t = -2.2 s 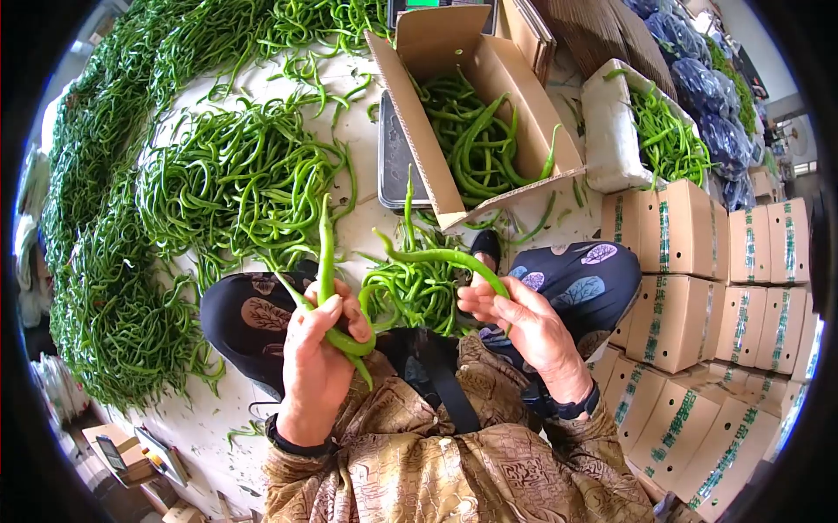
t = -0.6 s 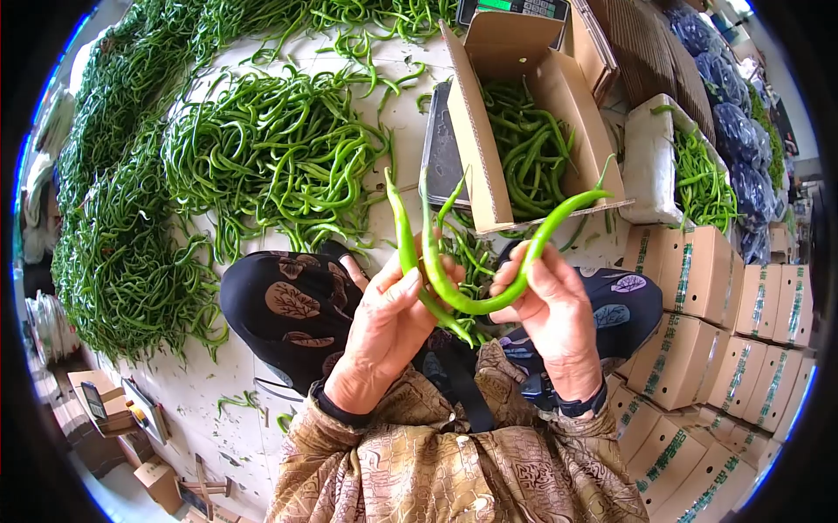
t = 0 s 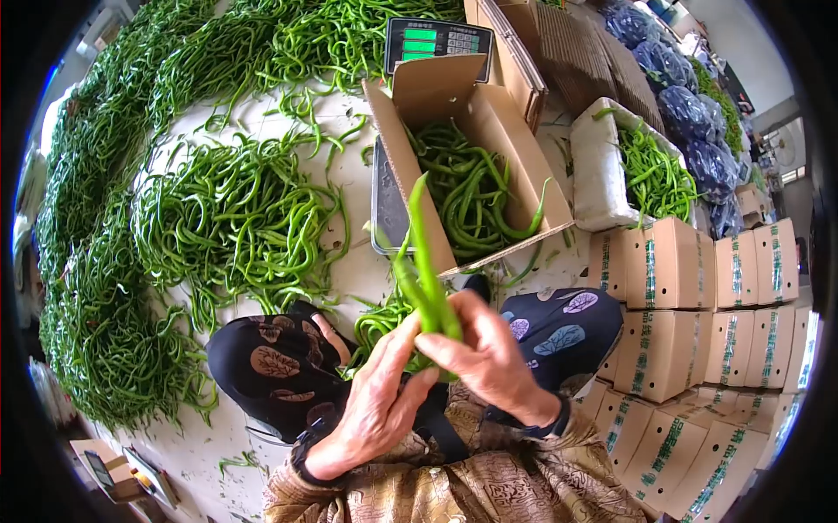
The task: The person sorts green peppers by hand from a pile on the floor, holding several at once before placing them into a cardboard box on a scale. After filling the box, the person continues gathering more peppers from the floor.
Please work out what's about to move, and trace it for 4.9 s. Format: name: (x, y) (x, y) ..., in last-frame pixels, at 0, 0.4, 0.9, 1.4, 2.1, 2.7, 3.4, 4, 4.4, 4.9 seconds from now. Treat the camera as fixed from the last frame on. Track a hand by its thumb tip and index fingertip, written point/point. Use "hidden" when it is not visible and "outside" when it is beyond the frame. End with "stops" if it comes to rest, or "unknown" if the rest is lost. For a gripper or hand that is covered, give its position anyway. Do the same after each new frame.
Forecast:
small bunch of green peppers: (429, 288) (503, 131) (473, 162) stops
bunch of curly green peppers: hidden hidden hidden hidden hidden hidden (231, 204) (197, 215) (190, 228) (255, 274)
left hand: (426, 368)/(419, 312) (237, 294)/(258, 263) (286, 297)/(288, 294) (306, 318)/(303, 307) (296, 259)/(301, 240) (299, 269)/(304, 240) (242, 222)/(234, 205) (169, 196)/(184, 181) (142, 214)/(174, 183) (202, 252)/(232, 219)
right hand: (429, 334)/(436, 314) (491, 111)/(502, 117) (537, 198)/(552, 200) (479, 245)/(470, 234) (438, 341)/(429, 338) (410, 322)/(405, 330) (389, 333)/(385, 333) (379, 314)/(374, 308) (324, 233)/(336, 172) (397, 205)/(387, 211)

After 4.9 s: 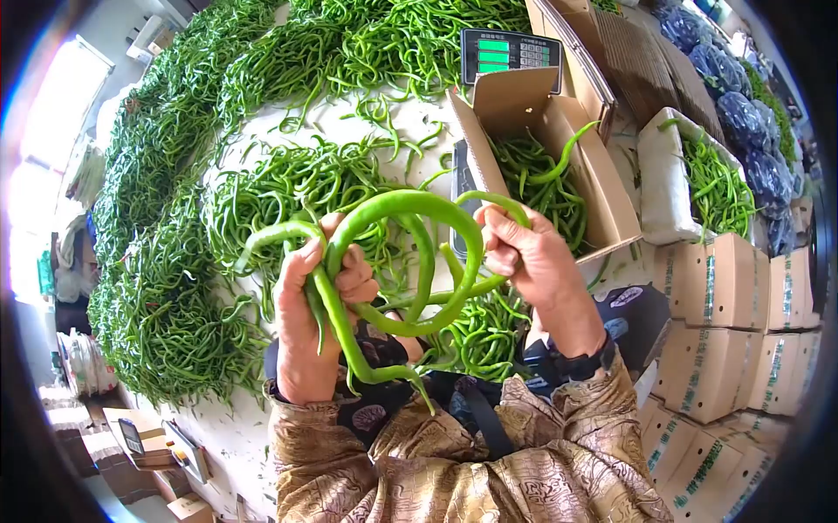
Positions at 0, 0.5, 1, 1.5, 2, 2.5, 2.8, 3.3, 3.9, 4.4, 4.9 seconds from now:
bunch of curly green peppers: (360, 268) (368, 284) (370, 291) (398, 297) (425, 287) (444, 293) (446, 291) (388, 280) (431, 298) (378, 300) (410, 298)
thin bent green pepper: (495, 277) (563, 286) (550, 228) hidden hidden hidden hidden hidden hidden hidden hidden
curled green pepper: (424, 255) (400, 261) (413, 265) (443, 279) (472, 258) (476, 264) (490, 309) (492, 338) hidden hidden hidden
left hand: (309, 244)/(337, 216) (292, 277)/(323, 270) (305, 280)/(330, 256) (352, 268)/(376, 253) (395, 270)/(412, 260) (444, 284)/(437, 258) (454, 285)/(453, 269) (382, 264)/(382, 248) (434, 288)/(441, 267) (394, 269)/(398, 255) (382, 255)/(390, 247)
right hand: (494, 212)/(483, 217) (592, 212)/(571, 220) (588, 197)/(586, 183) (452, 275)/(431, 256) (488, 255)/(461, 250) (486, 275)/(470, 274) (491, 275)/(476, 264) (507, 318)/(492, 316) (498, 276)/(486, 270) (535, 290)/(539, 258) (432, 356)/(441, 300)

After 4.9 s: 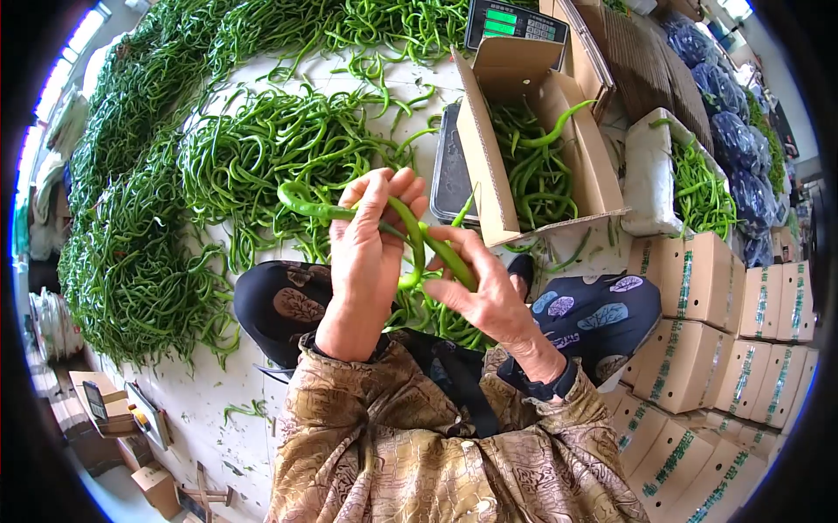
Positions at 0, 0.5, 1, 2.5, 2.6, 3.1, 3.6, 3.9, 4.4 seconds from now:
bunch of curly green peppers: (399, 229) (439, 222) (459, 243) (481, 274) (480, 275) (491, 291) (531, 288) (544, 184) (564, 67)
left hand: (374, 178)/(383, 174) (365, 205)/(350, 183) (467, 301)/(460, 275) (437, 293)/(438, 255) (430, 291)/(434, 258) (450, 259)/(460, 249) (497, 292)/(501, 264) (506, 163)/(504, 149) (517, 27)/(521, 36)
right hand: (418, 293)/(430, 236) (470, 254)/(461, 239) (481, 273)/(481, 219) (501, 299)/(500, 261) (501, 299)/(499, 260) (521, 314)/(500, 273) (533, 298)/(527, 268) (604, 280)/(599, 264) (608, 251)/(603, 239)

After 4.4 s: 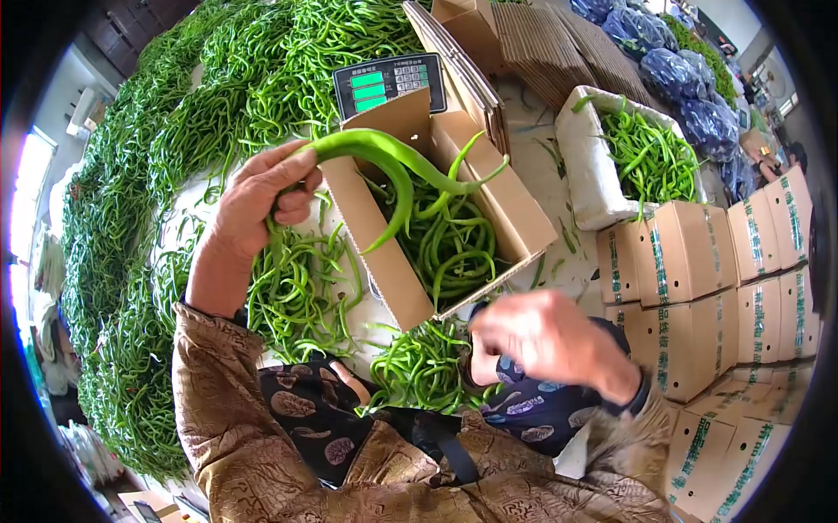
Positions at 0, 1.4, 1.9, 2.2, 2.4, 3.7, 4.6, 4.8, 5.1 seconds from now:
open cardboard box: (435, 212) (435, 212) (410, 216) (412, 224) (414, 225) (426, 215) stops
bunch of curly green peppers: (380, 160) (401, 194) hidden hidden hidden hidden hidden hidden hidden
left hand: (305, 154)/(322, 152) (345, 183)/(333, 154) (332, 234)/(341, 234) (336, 239)/(341, 242) (333, 246)/(335, 243) (302, 337)/(305, 335) (236, 284)/(223, 254) (237, 278)/(227, 251) (235, 270)/(226, 247)
right hand: (489, 342)/(482, 331) (442, 217)/(432, 189) (492, 206)/(500, 212) (500, 211)/(496, 206) (491, 200)/(488, 200) (444, 224)/(443, 216) (374, 380)/(375, 375) (377, 388)/(376, 382) (368, 375)/(369, 370)

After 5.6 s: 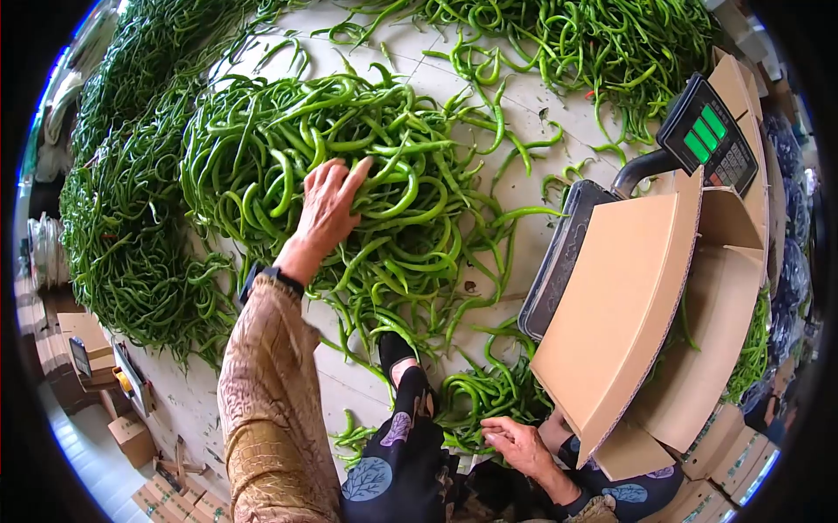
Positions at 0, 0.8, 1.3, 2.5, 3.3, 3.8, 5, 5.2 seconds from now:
large bunch of long green peppers: (354, 177) (409, 278) (426, 309) outside outside outside outside outside
hook-tipped green pepper: hidden hidden hidden hidden hidden hidden (684, 518) (703, 492)
long arched green pepper: hidden hidden hidden (274, 472) (406, 517) outside (473, 513) (472, 515)
left hand: (354, 214)/(366, 161) (413, 305)/(426, 273) (407, 317)/(406, 273) unknown
right hand: (489, 437)/(486, 424) (485, 442)/(483, 428) (488, 446)/(487, 431) outside outside outside/(581, 521) (717, 501)/(699, 497) (735, 474)/(722, 463)

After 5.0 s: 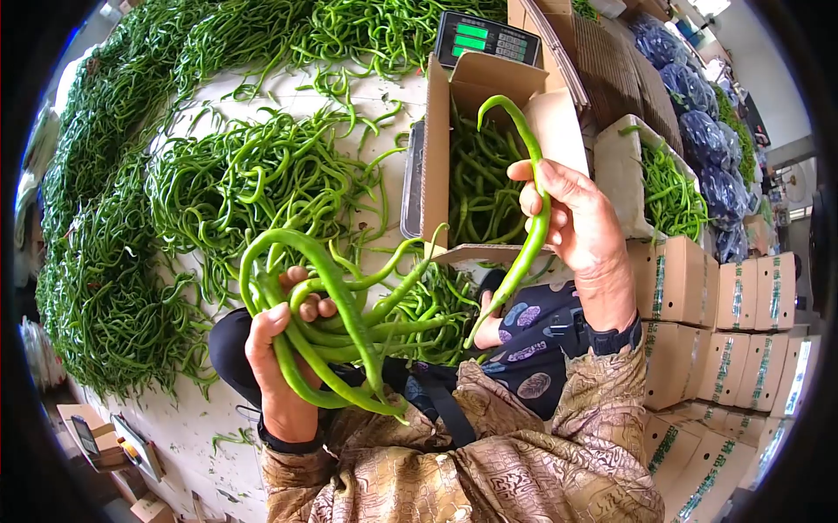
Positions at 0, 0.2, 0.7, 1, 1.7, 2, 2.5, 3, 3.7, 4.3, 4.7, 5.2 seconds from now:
large bunch of long green peppers: (340, 320) (336, 318) (344, 324) (346, 321) (357, 318) (363, 317) (372, 305) (378, 302) (390, 290) (376, 301) (381, 303) (376, 296)
hook-tipped green pepper: (540, 209) (556, 195) hidden hidden hidden hidden hidden hidden hidden hidden hidden hidden
long arched green pepper: (325, 264) (323, 263) (381, 252) (392, 223) (462, 206) (508, 192) (566, 185) (578, 184) (505, 145) hidden hidden hidden
long green pepper: hidden hidden hidden hidden (347, 328) (344, 321) (341, 306) (363, 306) (367, 293) (380, 274) (482, 186) hidden
left hand: (276, 308)/(300, 270) (273, 309)/(301, 270) (337, 318)/(345, 258) (355, 323)/(360, 268) (317, 285)/(340, 254) (311, 282)/(343, 250) (320, 276)/(344, 258) (350, 269)/(362, 262) (353, 257)/(370, 251) (349, 258)/(360, 251) (347, 262)/(369, 256) (343, 261)/(368, 259)
right hand: (545, 164)/(515, 173) (562, 152)/(534, 156) (363, 264)/(367, 233) (373, 227)/(373, 224) (449, 196)/(435, 193) (501, 183)/(488, 175) (568, 178)/(553, 171) (578, 175)/(576, 172) (533, 118)/(534, 115) (409, 306)/(411, 306) (497, 210)/(492, 220) (391, 370)/(405, 343)

